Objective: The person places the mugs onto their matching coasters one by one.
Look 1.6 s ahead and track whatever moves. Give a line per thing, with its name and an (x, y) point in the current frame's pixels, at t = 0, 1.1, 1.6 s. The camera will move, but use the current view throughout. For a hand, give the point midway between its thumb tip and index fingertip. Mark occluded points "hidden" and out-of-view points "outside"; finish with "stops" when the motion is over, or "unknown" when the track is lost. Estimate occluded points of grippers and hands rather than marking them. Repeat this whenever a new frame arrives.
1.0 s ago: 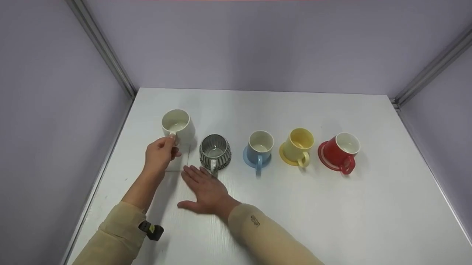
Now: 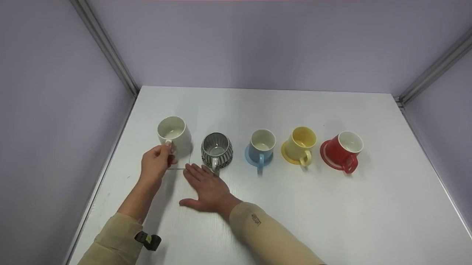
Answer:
white mug: (174, 135) (173, 142) (172, 144)
left hand: (170, 148) (168, 155) (167, 157)

